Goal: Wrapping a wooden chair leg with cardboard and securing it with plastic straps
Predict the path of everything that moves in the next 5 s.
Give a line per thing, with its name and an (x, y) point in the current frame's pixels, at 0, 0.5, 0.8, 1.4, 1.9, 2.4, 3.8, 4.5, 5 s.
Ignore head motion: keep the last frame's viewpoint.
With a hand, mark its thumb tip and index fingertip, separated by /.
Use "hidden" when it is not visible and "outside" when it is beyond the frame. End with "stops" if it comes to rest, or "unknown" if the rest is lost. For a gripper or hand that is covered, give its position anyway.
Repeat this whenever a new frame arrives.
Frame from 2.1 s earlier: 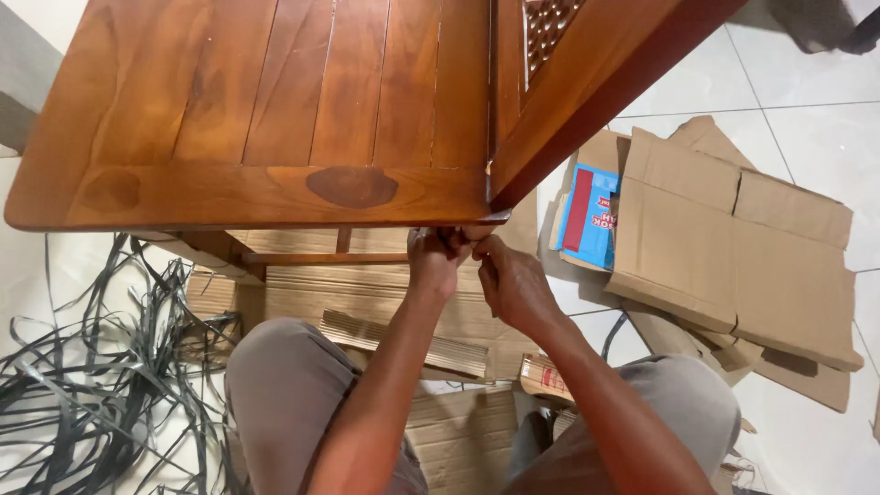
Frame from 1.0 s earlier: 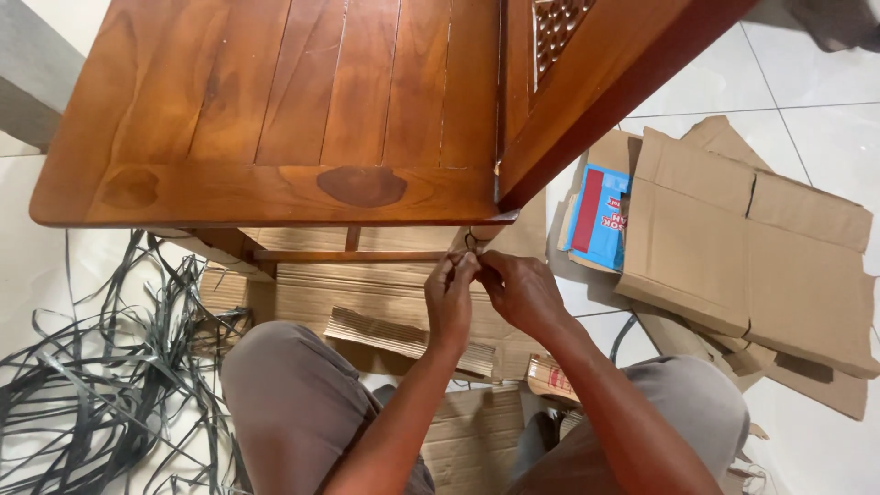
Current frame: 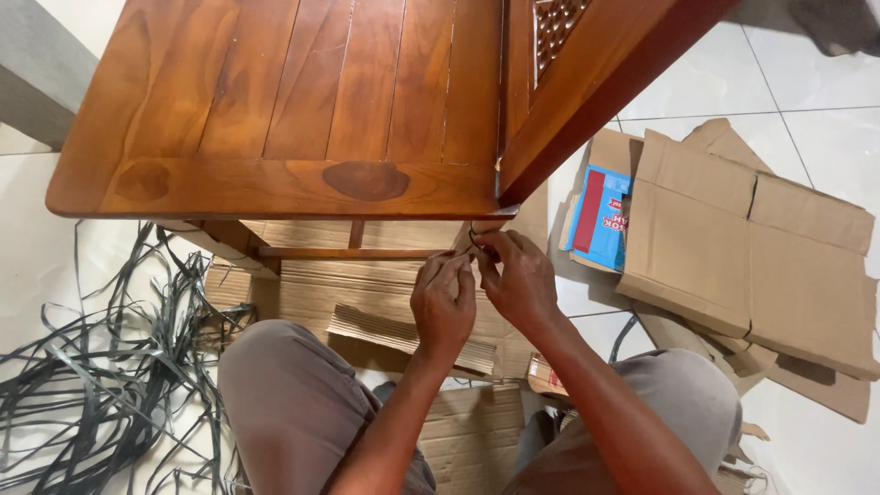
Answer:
left hand: (466, 265)/(471, 261) (463, 265)/(468, 263) (431, 249)/(441, 245) (464, 236)/(466, 241) (469, 237)/(467, 239) (470, 240)/(469, 240) (465, 247)/(470, 234) (466, 245)/(471, 240) (463, 233)/(468, 229)

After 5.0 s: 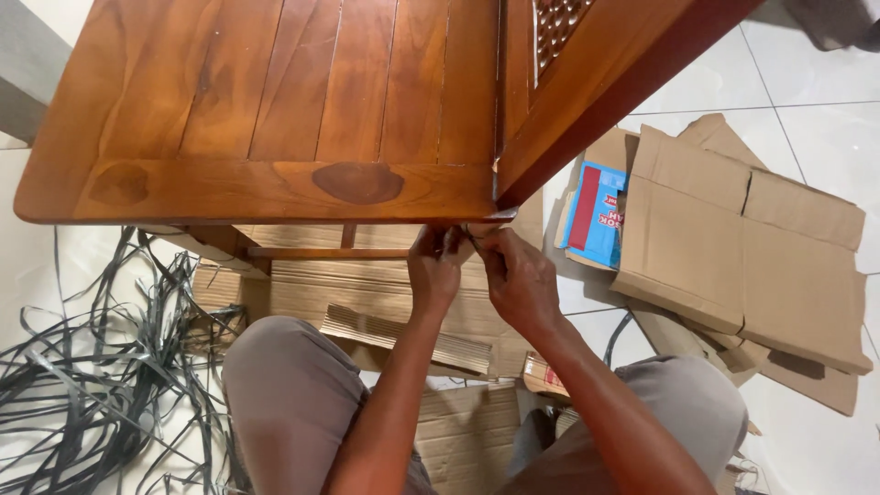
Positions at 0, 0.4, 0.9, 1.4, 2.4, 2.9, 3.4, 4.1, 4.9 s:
left hand: (456, 232)/(461, 228) (450, 236)/(452, 231) (459, 244)/(456, 235) (460, 237)/(460, 235) (459, 221)/(456, 220) (476, 229)/(457, 224) (479, 243)/(457, 225) (463, 243)/(451, 221) (438, 275)/(428, 266)
right hand: (487, 250)/(485, 249) (493, 254)/(489, 248) (492, 256)/(486, 248) (489, 261)/(482, 250) (478, 279)/(473, 271) (488, 281)/(487, 281) (510, 276)/(506, 273) (503, 282)/(502, 278) (461, 357)/(455, 354)

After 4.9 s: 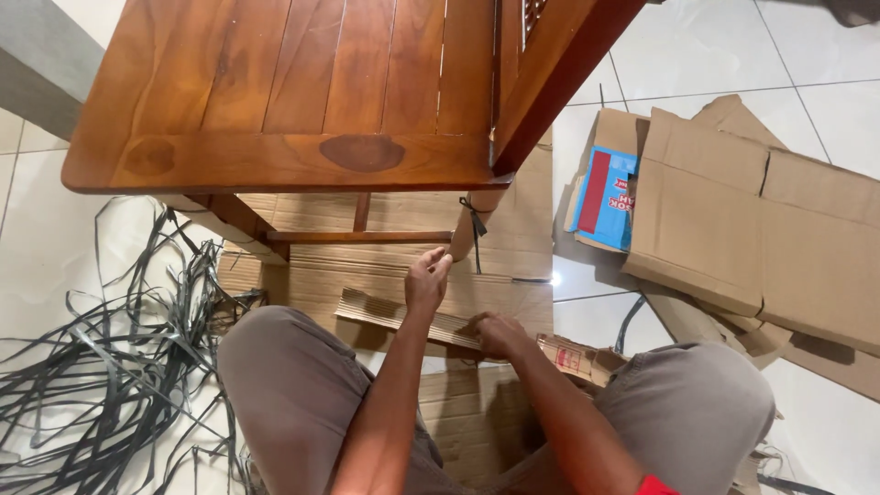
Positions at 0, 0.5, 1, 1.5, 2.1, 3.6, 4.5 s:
corrugated cardboard strip: (410, 320) (456, 310) (501, 296) (509, 292) (519, 280) (515, 275) (515, 275)
long black plastic strap: hidden hidden hidden hidden hidden (284, 309) (328, 275)
left hand: (452, 259)/(443, 251) (463, 279)/(458, 269) (474, 304)/(462, 300) (489, 300)/(489, 292) (459, 296)/(457, 292) (326, 337)/(319, 346) (322, 327)/(316, 321)
right hand: (474, 339)/(470, 338) (516, 312)/(519, 311) (542, 282)/(542, 270) (504, 309)/(510, 322) (498, 299)/(506, 291) (386, 331)/(393, 323) (388, 339)/(394, 324)

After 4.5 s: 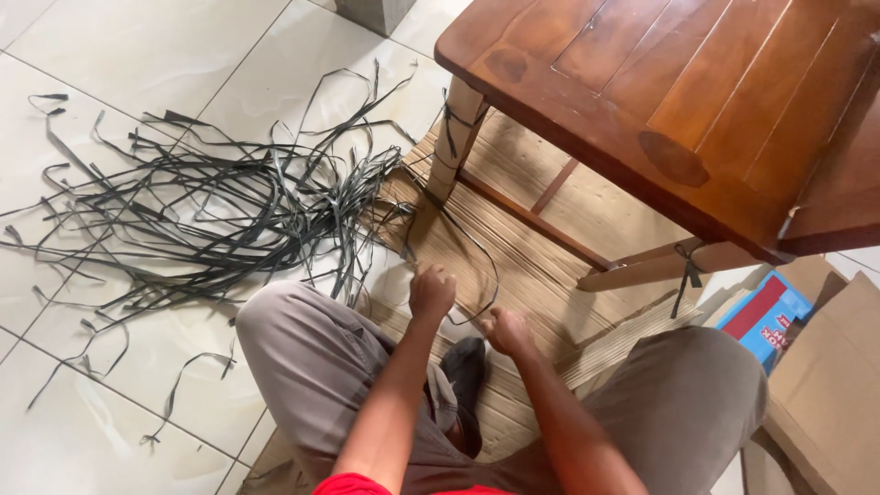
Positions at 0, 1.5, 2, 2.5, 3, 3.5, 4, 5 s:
thin black plastic strap: (463, 320) (511, 290) (537, 333) (561, 334) (578, 332) (590, 334) (585, 327) (538, 297)
left hand: (450, 278)/(443, 270) (502, 317)/(500, 312) (497, 313)/(504, 310) (572, 312)/(569, 314) (564, 299)/(561, 302) (597, 338)/(593, 338) (580, 305)/(577, 311) (529, 262)/(529, 266)
right hand: (483, 323)/(491, 314) (519, 283)/(512, 282) (573, 296)/(567, 300) (567, 327)/(560, 330) (608, 363)/(602, 361) (584, 348)/(587, 342) (595, 346)/(582, 350) (606, 355)/(591, 360)

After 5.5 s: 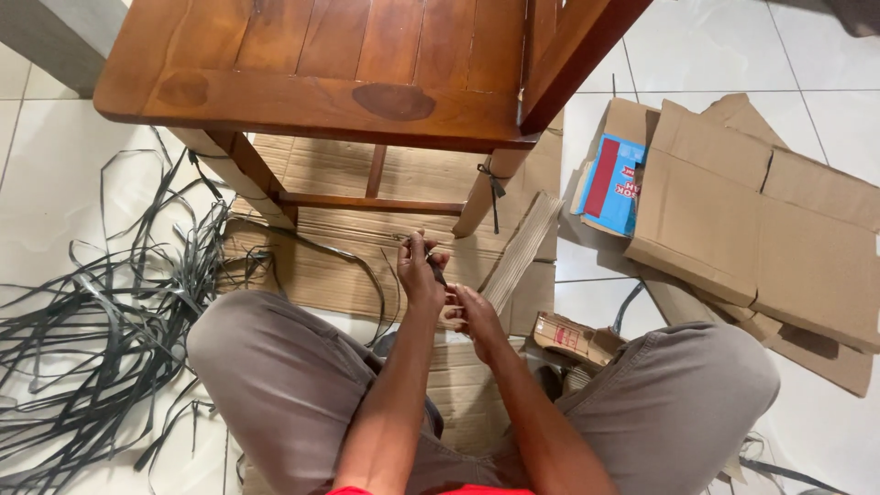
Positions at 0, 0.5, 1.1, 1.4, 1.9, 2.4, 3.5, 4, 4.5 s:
thin black plastic strap: (436, 271) (443, 286) (448, 284) (457, 281) (454, 278) (423, 270) (475, 241) (531, 172) (519, 253)
left hand: (412, 234)/(418, 233) (406, 233)/(414, 231) (402, 229)/(411, 227) (392, 227)/(399, 225) (365, 228)/(373, 223) (371, 227)/(379, 224) (463, 229)/(462, 234) (458, 180)/(453, 170) (469, 192)/(466, 192)
right hand: (459, 285)/(448, 287) (454, 290)/(444, 294) (460, 288)/(457, 300) (505, 296)/(497, 301) (548, 307)/(541, 302) (523, 287)/(546, 292) (485, 247)/(491, 250) (538, 174)/(543, 179) (494, 188)/(491, 193)

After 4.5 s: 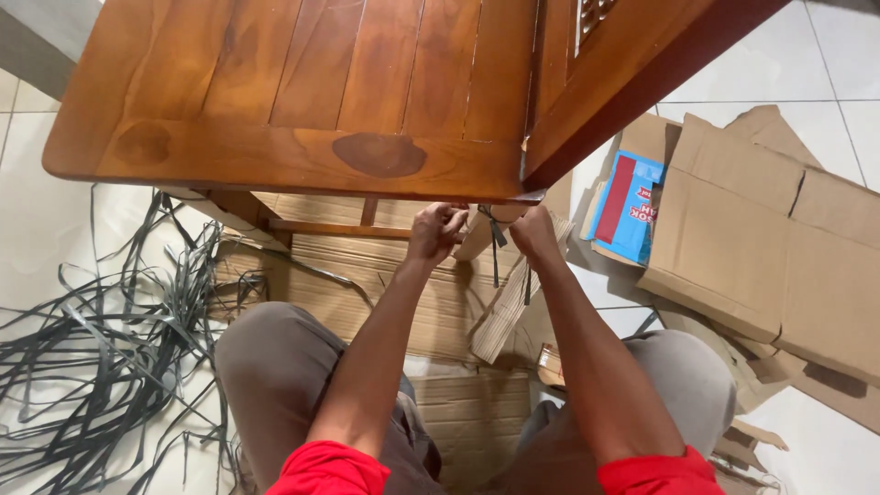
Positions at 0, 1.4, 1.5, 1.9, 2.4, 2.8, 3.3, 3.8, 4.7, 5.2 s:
thin black plastic strap: (527, 282) (475, 274) (475, 274) (479, 270) (475, 291) (486, 275) (479, 277) (473, 255) (471, 252) (467, 242)
left hand: (473, 213)/(470, 212) (473, 243)/(472, 245) (474, 241)/(472, 242) (485, 250)/(480, 254) (483, 260)/(480, 256) (484, 267)/(482, 262) (482, 276)/(485, 267) (463, 264)/(464, 259) (461, 260)/(459, 257) (446, 236)/(446, 237)
right hand: (500, 214)/(498, 217) (491, 265)/(490, 257) (490, 268)/(488, 260) (485, 277)/(482, 275) (492, 278)/(487, 278) (498, 263)/(495, 259) (479, 255)/(487, 260) (482, 258)/(482, 259) (484, 264)/(482, 255) (479, 266)/(477, 261)

